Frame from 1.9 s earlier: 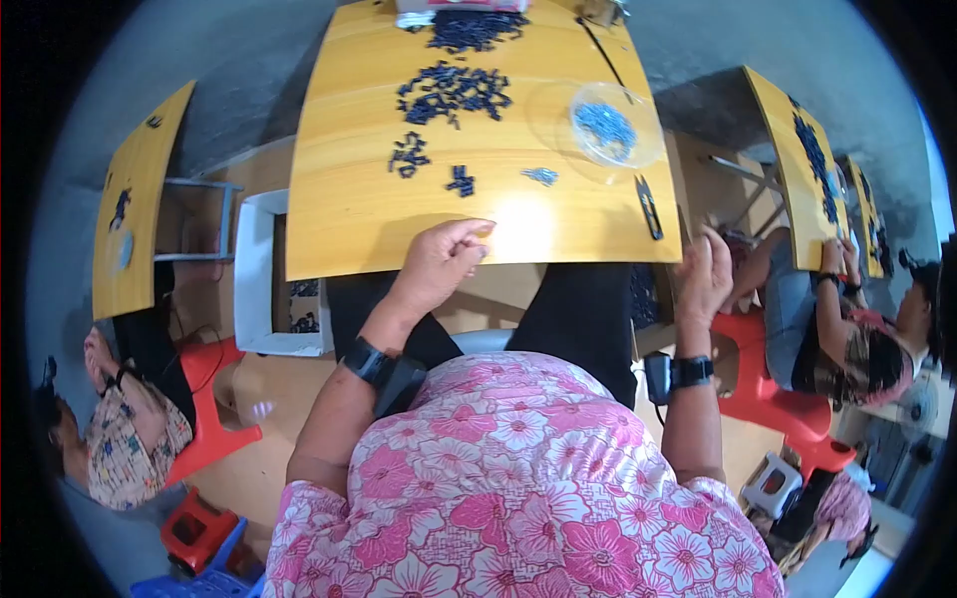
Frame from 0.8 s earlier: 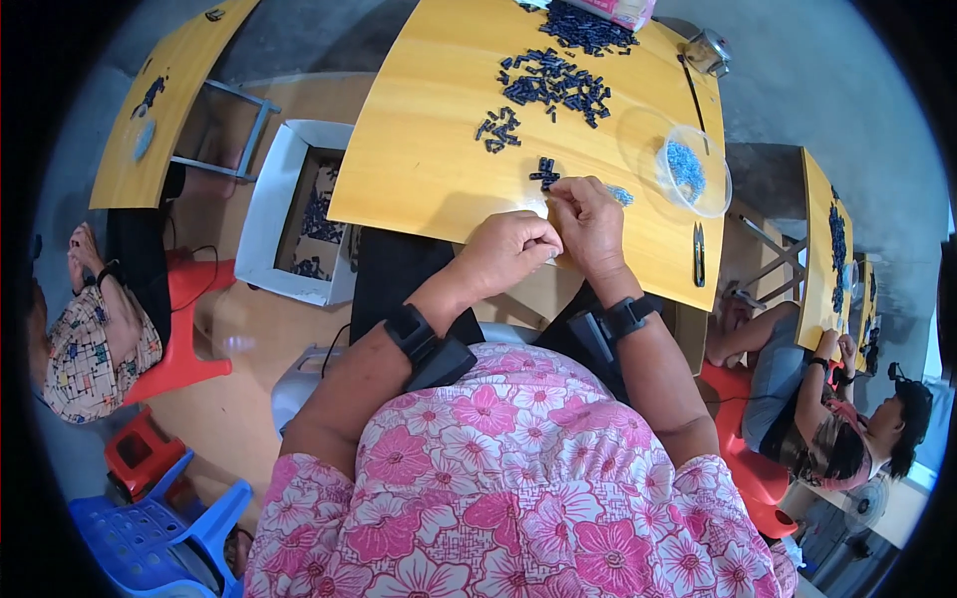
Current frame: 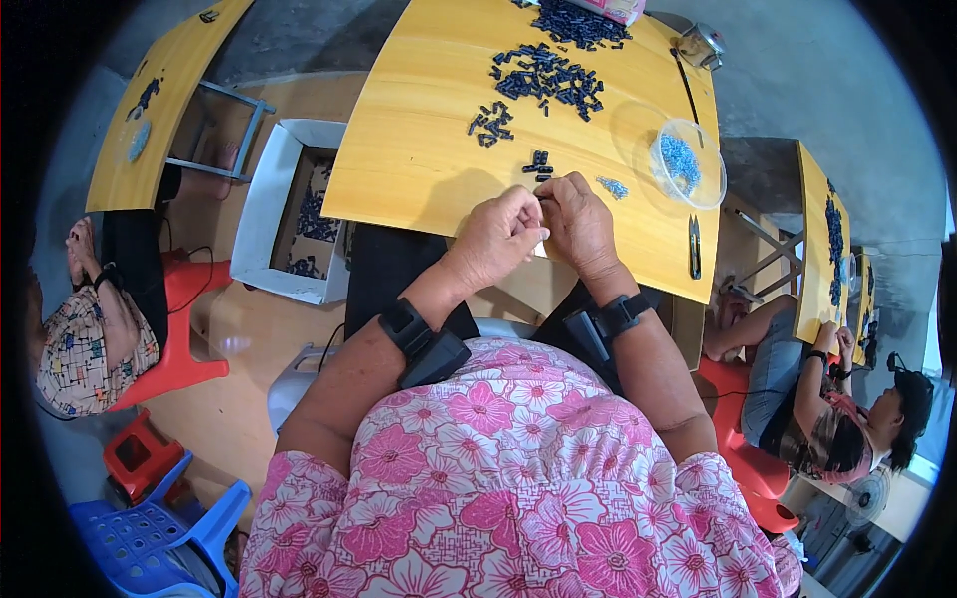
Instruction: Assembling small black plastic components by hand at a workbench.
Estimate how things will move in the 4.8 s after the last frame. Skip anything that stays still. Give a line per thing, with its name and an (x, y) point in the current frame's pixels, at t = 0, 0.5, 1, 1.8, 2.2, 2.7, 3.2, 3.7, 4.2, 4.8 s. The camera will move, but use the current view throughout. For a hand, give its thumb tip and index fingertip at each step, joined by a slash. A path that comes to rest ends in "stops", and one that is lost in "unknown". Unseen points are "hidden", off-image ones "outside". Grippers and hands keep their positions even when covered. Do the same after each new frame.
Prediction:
black plastic housing: (540, 196) (540, 204) (542, 210) (542, 215) (549, 216) (511, 195) stops
left hand: (537, 233)/(539, 220) (534, 213)/(533, 209) (539, 220)/(536, 219) (536, 226)/(534, 222) (542, 226)/(537, 224) (501, 202)/(499, 193) stops
right hand: (541, 204)/(543, 194) (546, 211)/(547, 201) (548, 210)/(547, 203) (546, 219)/(542, 210) (553, 215)/(548, 212) (622, 214)/(623, 208) (607, 209)/(605, 192) (605, 207)/(600, 187) (597, 204)/(596, 191) (600, 205)/(598, 197)

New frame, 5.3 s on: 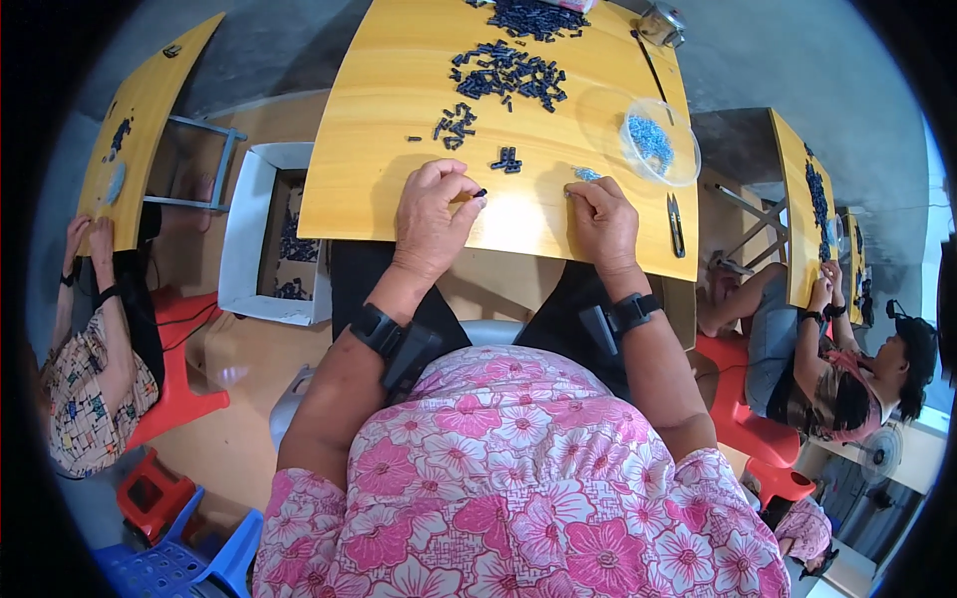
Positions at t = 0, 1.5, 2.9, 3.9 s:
right hand: (574, 196)/(572, 192) (544, 205)/(541, 194) (598, 197)/(599, 191) (599, 194)/(600, 190)

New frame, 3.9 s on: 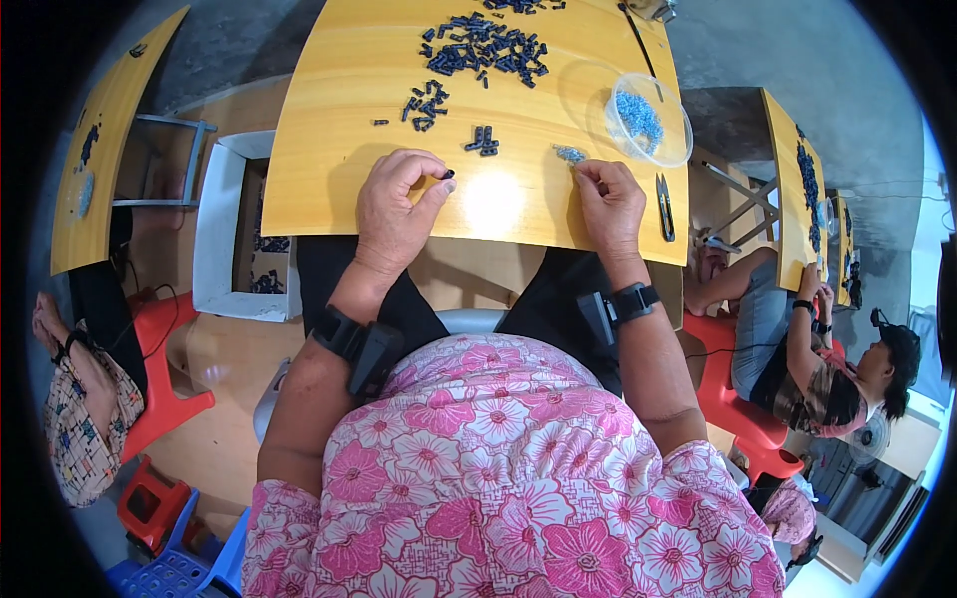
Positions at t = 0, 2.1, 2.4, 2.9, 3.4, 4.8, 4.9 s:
black plastic housing: (447, 175) hidden (452, 178) (454, 177) (463, 181) stops
right hand: (581, 174)/(582, 169) (554, 172)/(545, 160) (545, 173)/(539, 167) (545, 179)/(540, 181) (516, 178)/(514, 169) (489, 189)/(483, 176) (488, 185)/(478, 172)

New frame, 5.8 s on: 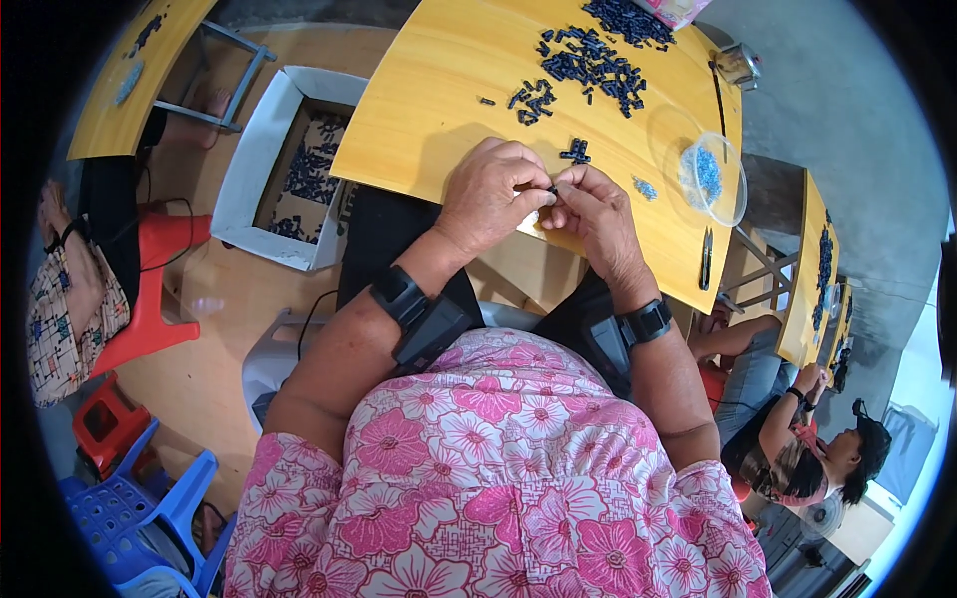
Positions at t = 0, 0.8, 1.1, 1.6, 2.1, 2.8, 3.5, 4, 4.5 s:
black plastic housing: (552, 191) (556, 195) (557, 196) (553, 196) (538, 225) (557, 261) (560, 263) (558, 264) (554, 254)
small black plastic insert: (487, 102) (487, 102) (497, 103) (513, 105) (579, 221) (570, 253) (571, 261) (566, 268) (561, 256)
left hand: (541, 194)/(537, 188) (543, 199)/(543, 191) (548, 204)/(544, 193) (544, 203)/(545, 191) (529, 232)/(524, 222) (543, 268)/(542, 256) (545, 271)/(543, 261) (541, 270)/(537, 262) (538, 262)/(535, 255)
right hand: (559, 185)/(552, 186) (529, 113)/(518, 107) (500, 104)/(492, 100) (521, 103)/(504, 94) (582, 220)/(571, 206) (572, 248)/(559, 234) (572, 259)/(564, 242) (571, 261)/(559, 253) (564, 258)/(554, 243)

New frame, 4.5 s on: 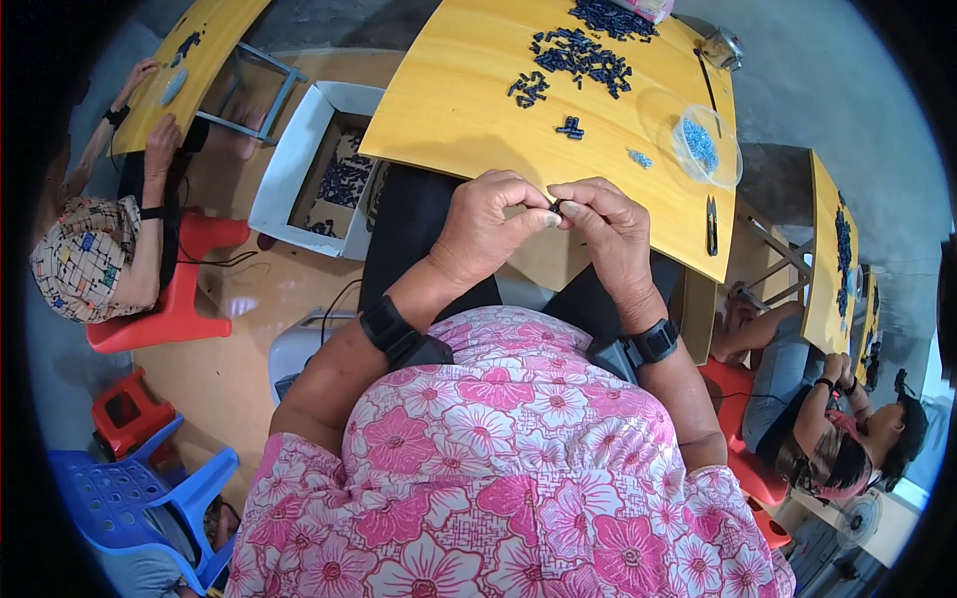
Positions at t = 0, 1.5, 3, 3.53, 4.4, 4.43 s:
left hand: (542, 216)/(539, 210) (546, 215)/(542, 215) (532, 203)/(533, 201) (540, 208)/(542, 195) (541, 201)/(543, 183) (543, 204)/(545, 182)
right hand: (564, 208)/(553, 194) (565, 198)/(547, 190) (576, 188)/(548, 203) (565, 186)/(541, 216) (559, 188)/(535, 200) (557, 190)/(534, 198)

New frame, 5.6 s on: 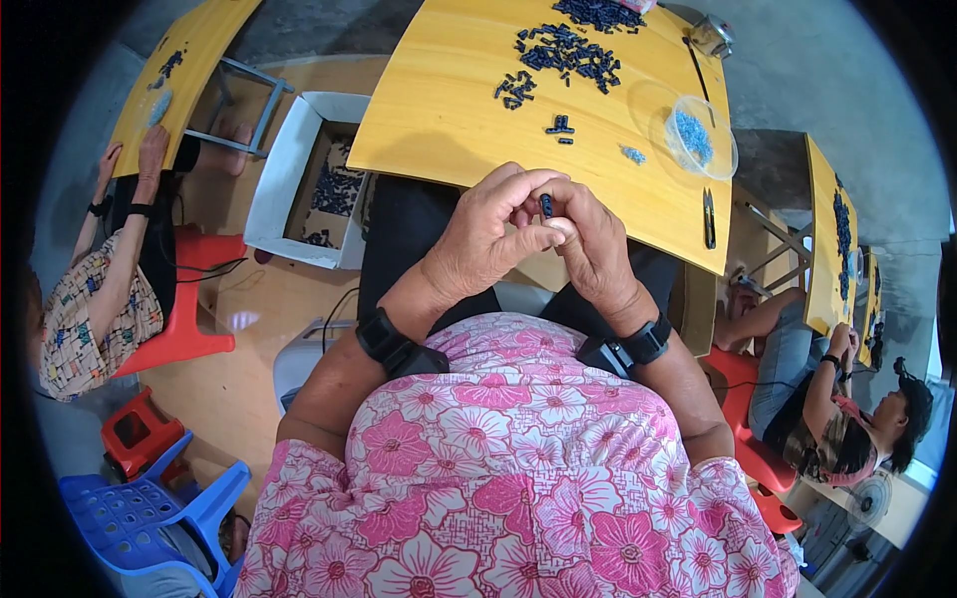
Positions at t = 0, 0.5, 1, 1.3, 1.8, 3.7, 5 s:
black plastic housing: (546, 205) (545, 211) (550, 205) (648, 208) (732, 309) hidden hidden
black plastic housing: (565, 141) (565, 141) (565, 141) (565, 141) (565, 141) (562, 151) (565, 161)
black plastic housing: (567, 130) (567, 130) (567, 130) (567, 130) (567, 130) (558, 150) (564, 152)
left hand: (569, 241)/(561, 180) (564, 235)/(558, 192) (566, 227)/(563, 175) (528, 223)/(544, 182) (525, 190)/(540, 175) (521, 173)/(524, 167) (521, 171)/(526, 165)
right hand: (543, 220)/(541, 192) (542, 225)/(540, 198) (546, 220)/(547, 191) (642, 222)/(648, 199) (725, 303)/(731, 297) (576, 164)/(570, 155) (573, 171)/(568, 165)

